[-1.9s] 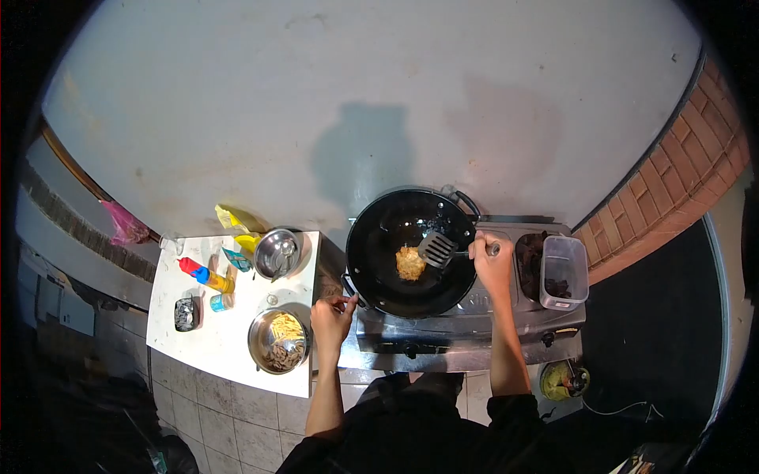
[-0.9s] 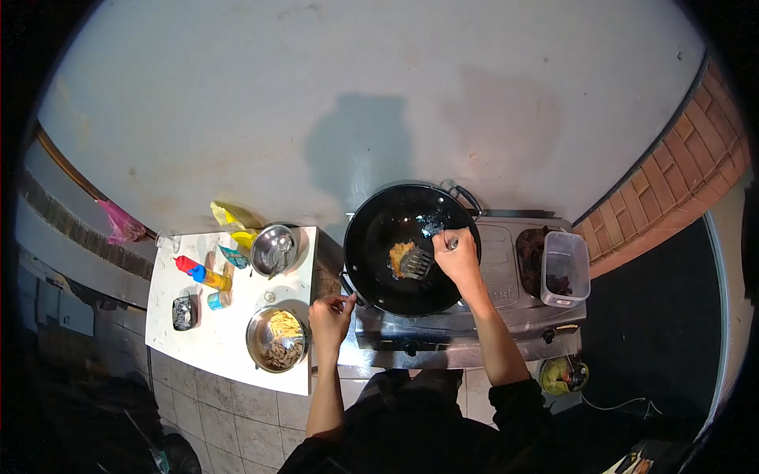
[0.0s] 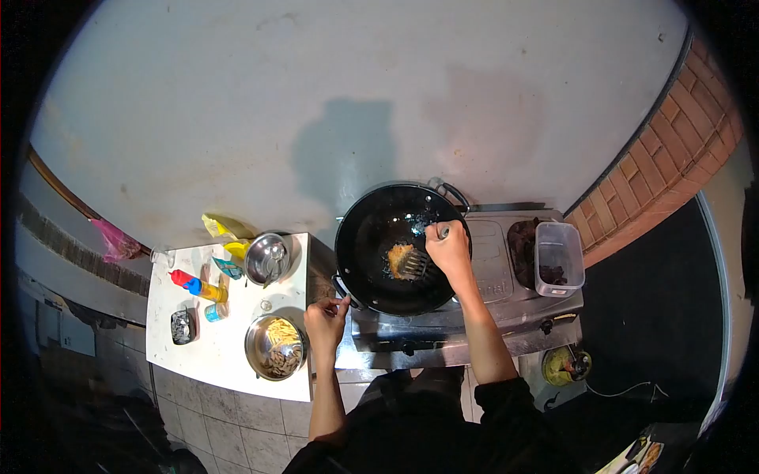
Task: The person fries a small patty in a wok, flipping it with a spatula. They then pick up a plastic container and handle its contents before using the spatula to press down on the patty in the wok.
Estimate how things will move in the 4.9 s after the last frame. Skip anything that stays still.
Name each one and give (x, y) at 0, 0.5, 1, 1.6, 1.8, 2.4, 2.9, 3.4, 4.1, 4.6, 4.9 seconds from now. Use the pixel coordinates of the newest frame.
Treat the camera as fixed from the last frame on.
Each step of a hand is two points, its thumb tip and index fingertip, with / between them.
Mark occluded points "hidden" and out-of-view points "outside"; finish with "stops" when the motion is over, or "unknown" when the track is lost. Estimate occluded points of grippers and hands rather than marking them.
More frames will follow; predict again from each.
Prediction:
right hand: (431, 226)/(434, 238) (457, 234)/(453, 255) (446, 249)/(441, 266) (440, 251)/(441, 263) (440, 252)/(442, 264) (445, 255)/(447, 270) (442, 254)/(442, 268) (440, 249)/(438, 263) (436, 248)/(437, 263) (438, 249)/(437, 263) (435, 255)/(434, 269)

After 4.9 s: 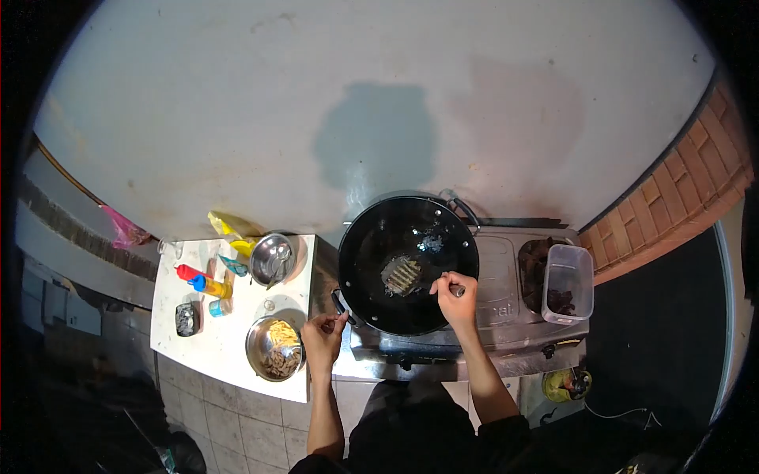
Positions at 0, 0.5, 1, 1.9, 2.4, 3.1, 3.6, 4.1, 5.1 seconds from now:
right hand: (440, 277)/(437, 291) (454, 270)/(450, 280) (446, 268)/(445, 283) (437, 273)/(443, 273) (440, 269)/(444, 277) (442, 267)/(447, 279) (453, 267)/(461, 291) (453, 263)/(459, 292) (435, 255)/(440, 271)

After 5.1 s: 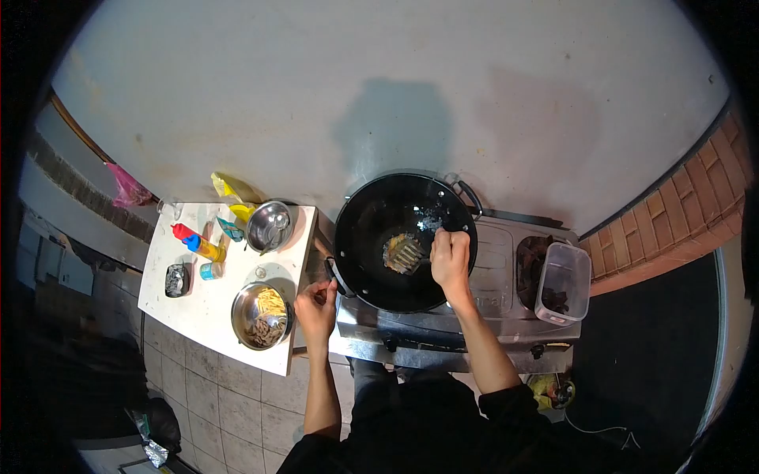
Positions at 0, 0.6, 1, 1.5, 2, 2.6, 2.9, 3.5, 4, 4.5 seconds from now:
slotted spatula: (417, 256) (418, 257) (429, 274) (427, 270) (424, 267) (424, 262) (416, 254) stops
right hand: (434, 233)/(437, 251) (473, 237)/(465, 267) (480, 245)/(475, 274) (461, 242)/(460, 272) (450, 241)/(452, 267) (462, 227)/(461, 260) (464, 224)/(463, 255) (446, 237)/(453, 268) stops

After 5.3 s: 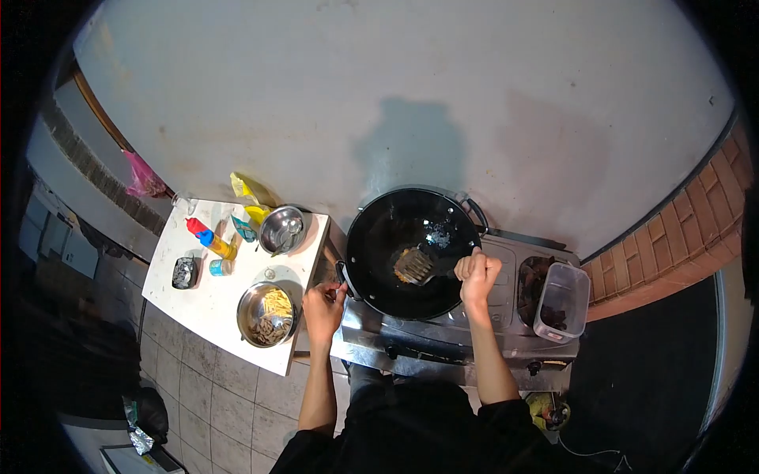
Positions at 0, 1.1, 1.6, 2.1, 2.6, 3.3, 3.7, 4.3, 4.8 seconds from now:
right hand: (476, 245)/(475, 277) (445, 218)/(448, 240) (446, 226)/(451, 248) (461, 232)/(455, 260) (454, 237)/(453, 257) (465, 239)/(462, 269) (468, 241)/(463, 270) (452, 245)/(449, 271) (449, 243)/(450, 267)

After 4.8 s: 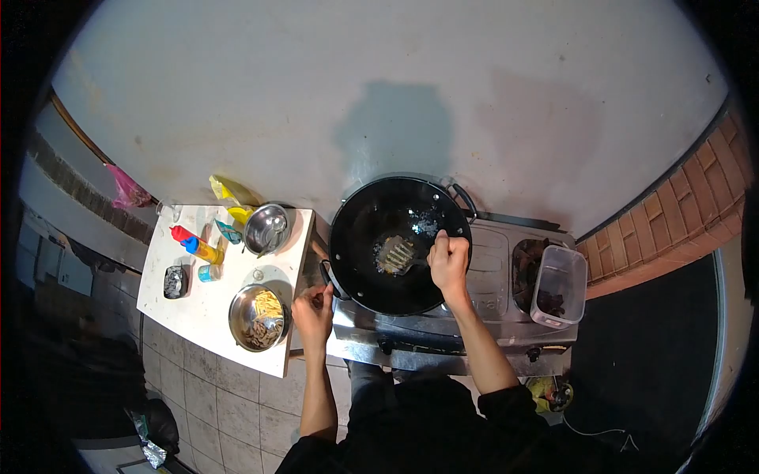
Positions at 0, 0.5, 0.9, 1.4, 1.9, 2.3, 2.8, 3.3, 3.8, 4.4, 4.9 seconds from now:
slotted spatula: (409, 257) (410, 259) (409, 257) (410, 257) (411, 260) (412, 259) (440, 253) (426, 259) (415, 250) (425, 240) (432, 262)
right hand: (436, 233)/(439, 258) (445, 235)/(444, 267) (435, 223)/(438, 245) (437, 212)/(438, 236) (453, 232)/(450, 263) (451, 231)/(449, 264) (462, 216)/(467, 243) (430, 204)/(439, 228) (444, 197)/(448, 232) (452, 199)/(454, 226) (443, 214)/(450, 239)

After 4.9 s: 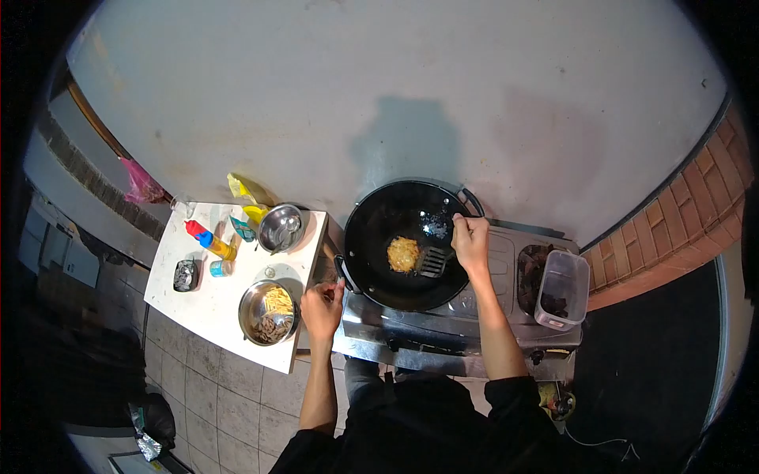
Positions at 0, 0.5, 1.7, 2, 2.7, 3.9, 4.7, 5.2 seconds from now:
slotted spatula: (441, 260) (425, 253) (426, 256) (425, 256) (434, 260) (427, 255) (430, 249) (438, 247)

